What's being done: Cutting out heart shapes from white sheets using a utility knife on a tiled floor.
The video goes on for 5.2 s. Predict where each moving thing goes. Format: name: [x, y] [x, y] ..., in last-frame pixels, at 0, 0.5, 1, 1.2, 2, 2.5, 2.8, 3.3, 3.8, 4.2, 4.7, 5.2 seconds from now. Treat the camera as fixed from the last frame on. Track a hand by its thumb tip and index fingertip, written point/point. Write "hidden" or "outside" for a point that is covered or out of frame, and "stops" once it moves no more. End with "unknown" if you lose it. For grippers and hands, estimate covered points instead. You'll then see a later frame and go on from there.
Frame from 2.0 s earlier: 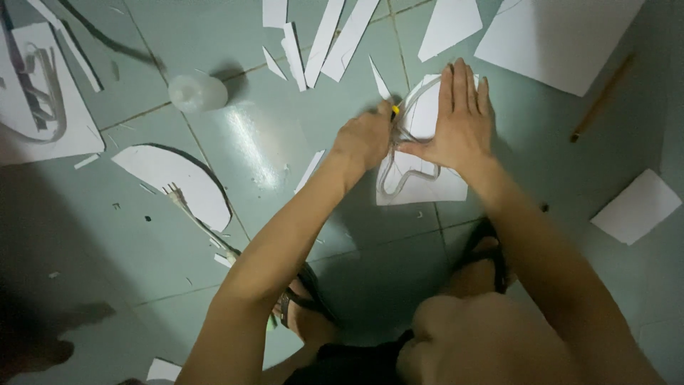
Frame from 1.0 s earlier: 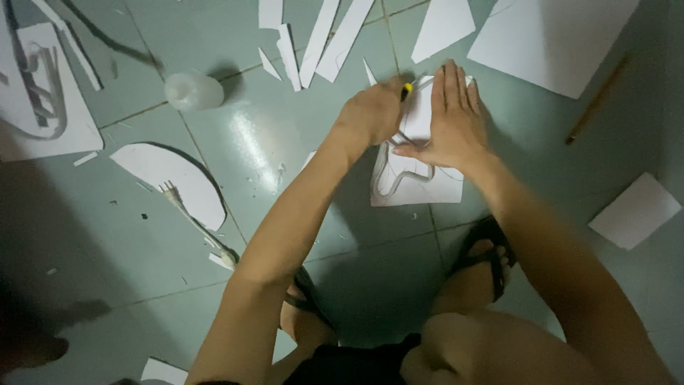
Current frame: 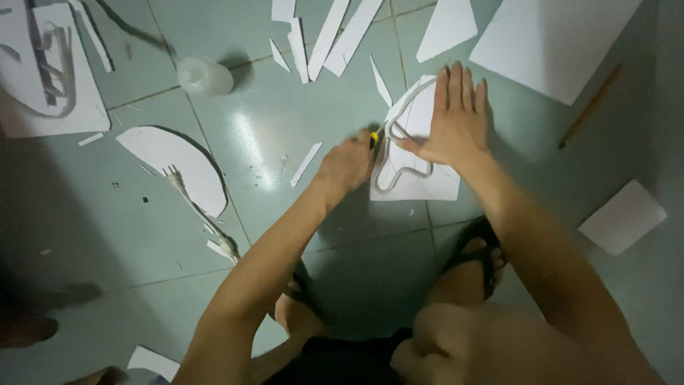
white foam board with heart outlines: [418, 145] [418, 143] [428, 144] [429, 148] [456, 133] [465, 151] [446, 133] [443, 151] [443, 154] [447, 153] [453, 151] [439, 156]
yellow and black utility knife: [372, 142] [352, 137] [334, 143] [334, 143] [334, 143] [334, 143] [334, 143] [341, 122] [406, 115] [418, 104] [416, 108] [387, 129]
short thin white foam strip: hidden hidden hidden [413, 99] [384, 125] [332, 89] [318, 93] [299, 98] stops
left hand: [371, 150]/[364, 137] [353, 153]/[345, 135] [397, 114]/[397, 117] [395, 115]/[402, 120] [386, 109]/[398, 103] [324, 95]/[329, 82] [301, 118]/[291, 103] [336, 129]/[334, 110] [398, 124]/[396, 108] [413, 109]/[409, 95] [415, 113]/[403, 106] [381, 136]/[376, 116]
right hand: [401, 141]/[447, 71] [404, 145]/[447, 72] [416, 156]/[452, 86] [423, 154]/[451, 84] [481, 66]/[495, 98] [467, 90]/[482, 109] [464, 80]/[473, 104] [473, 96]/[487, 98] [459, 108]/[451, 86] [463, 109]/[456, 84] [467, 107]/[464, 81] [465, 114]/[462, 80]

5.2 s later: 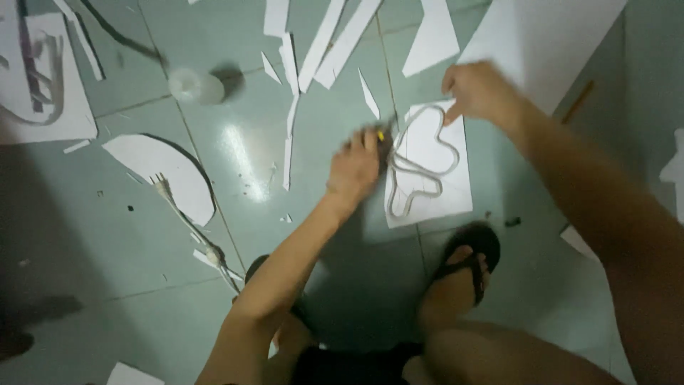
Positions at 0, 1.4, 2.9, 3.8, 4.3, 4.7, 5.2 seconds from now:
white foam board with heart outlines: [430, 165] [450, 150] [479, 138] [478, 139] [478, 140] [480, 137] [501, 132]
yellow and black utility knife: [378, 140] [326, 113] [400, 117] [426, 123] [430, 129] [435, 121] [414, 131]
left hand: [372, 147]/[367, 127] [396, 140]/[397, 123] [393, 139]/[384, 106] [405, 152]/[404, 118] [403, 152]/[407, 119] [401, 145]/[408, 115] [389, 151]/[392, 131]
right hand: [452, 124]/[448, 91] [447, 80]/[458, 103] [473, 94]/[475, 83] [489, 113]/[498, 95] [488, 114]/[498, 99] [494, 108]/[504, 96] [538, 84]/[554, 80]

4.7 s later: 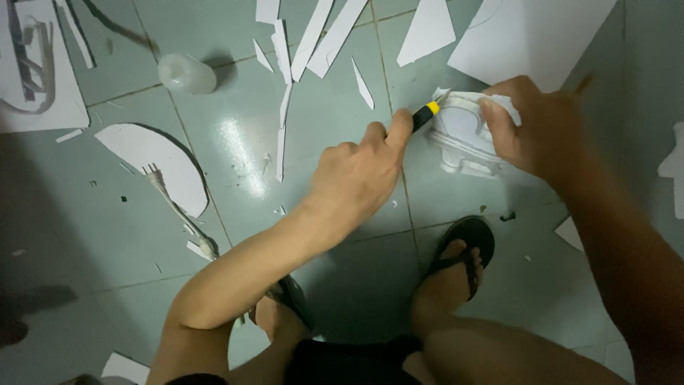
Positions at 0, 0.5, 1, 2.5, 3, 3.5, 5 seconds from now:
white foam board with heart outlines: [470, 136] [492, 130] [493, 124] [396, 88] [433, 115] [432, 109] [447, 97]
yellow and black utility knife: [420, 119] [400, 128] [414, 116] [370, 79] [397, 83] [391, 117] [392, 102]
left hand: [388, 142]/[395, 112] [377, 148]/[380, 128] [389, 147]/[390, 108] [407, 129]/[367, 81] [393, 112]/[395, 66] [376, 140]/[379, 103] [352, 128]/[369, 94]
right hand: [485, 106]/[496, 94] [531, 83]/[546, 79] [532, 87]/[542, 81] [399, 176]/[401, 133] [412, 131]/[426, 106] [421, 113]/[446, 114] [444, 86]/[461, 92]

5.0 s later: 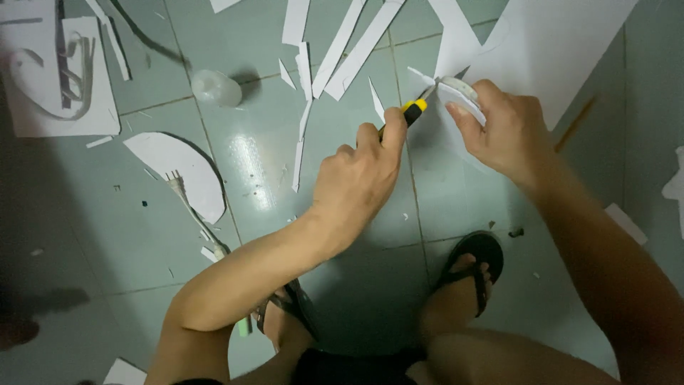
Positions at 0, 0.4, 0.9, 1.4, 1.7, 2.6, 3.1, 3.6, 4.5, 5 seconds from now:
white foam board with heart outlines: [457, 112] [456, 112] [462, 117] [494, 116] [499, 99] [428, 109] [423, 103] [424, 87] [422, 74] [424, 80]
yellow and black utility knife: [407, 115] [404, 113] [416, 110] [343, 132] [335, 112] [363, 118] [369, 166] [364, 132] [362, 108] [374, 110]
small triangular white foam offcut: hidden hidden hidden [344, 92] [333, 106] stops
left hand: [368, 139]/[384, 107] [366, 137]/[382, 104] [383, 127]/[393, 97] [338, 146]/[337, 132] [324, 135]/[327, 104] [368, 139]/[359, 120] [352, 188]/[358, 163] [349, 148]/[351, 132] [346, 116]/[351, 108] [361, 118]/[363, 115]
right hand: [454, 102]/[470, 108] [452, 99]/[467, 105] [468, 97]/[486, 91] [497, 99]/[522, 87] [496, 115]/[515, 108] [412, 176]/[419, 139] [404, 171]/[409, 134] [390, 151]/[400, 91] [390, 140]/[395, 66] [394, 139]/[397, 61]

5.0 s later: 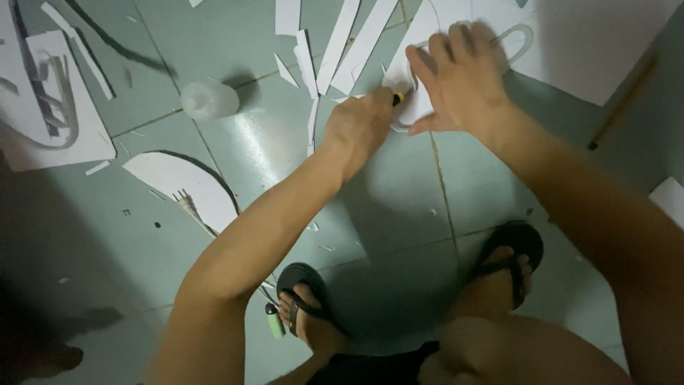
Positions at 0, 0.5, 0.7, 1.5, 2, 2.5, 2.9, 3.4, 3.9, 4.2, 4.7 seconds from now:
white foam board with heart outlines: [449, 59] [450, 52] [452, 50] [448, 81] [480, 83] [493, 68] [509, 49] [513, 50] [475, 42] [429, 77] [507, 107]
yellow and black utility knife: [394, 101] [378, 113] [375, 120] [325, 143] stops
left hand: [379, 108]/[380, 104] [363, 131]/[364, 112] [364, 137]/[359, 122] [384, 135]/[377, 116] [431, 117]/[412, 102] [436, 101]/[432, 105] [453, 120]/[442, 114] [461, 117]/[445, 101] [445, 119]/[430, 112] [426, 106]/[422, 93] [428, 106]/[423, 133]
right hand: [416, 127]/[417, 38] [417, 126]/[419, 37] [413, 127]/[417, 40] [419, 161]/[413, 86] [442, 164]/[439, 111] [463, 159]/[510, 88] [574, 80]/[525, 73] [591, 68]/[510, 66] [539, 67]/[495, 70] [505, 121]/[559, 48] [517, 107]/[535, 91]

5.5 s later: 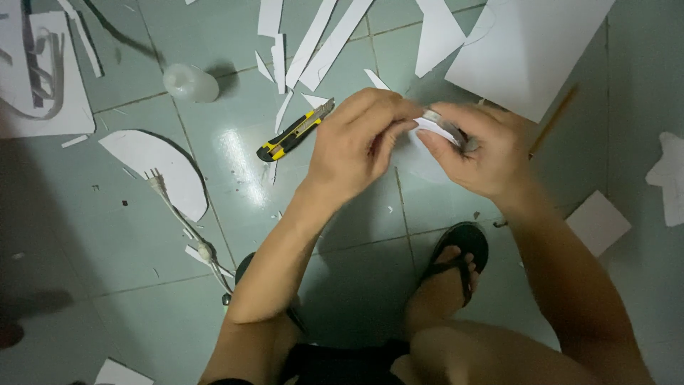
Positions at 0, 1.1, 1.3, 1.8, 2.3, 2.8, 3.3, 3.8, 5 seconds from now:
white foam board with heart outlines: [433, 144] [427, 108] [445, 157] [423, 144] [402, 124] [385, 113] [391, 96] [372, 77] [363, 74]
yellow and black utility knife: [294, 133] [294, 133] [294, 133] [283, 138] [280, 123] [297, 114] [375, 192] [335, 140] [367, 125]
left hand: [413, 117]/[419, 115] [382, 109]/[386, 102] [396, 123]/[397, 109] [347, 121]/[335, 100] [268, 165]/[262, 134] [292, 132]/[289, 115] [376, 186]/[378, 175] [334, 151]/[327, 133] [356, 126]/[356, 120]
right hand: [422, 131]/[432, 113] [405, 122]/[447, 72] [424, 153]/[434, 114] [439, 143]/[438, 124] [399, 134]/[418, 92] [407, 156]/[374, 107] [440, 125]/[395, 88] [403, 158]/[411, 82] [411, 140]/[373, 65]

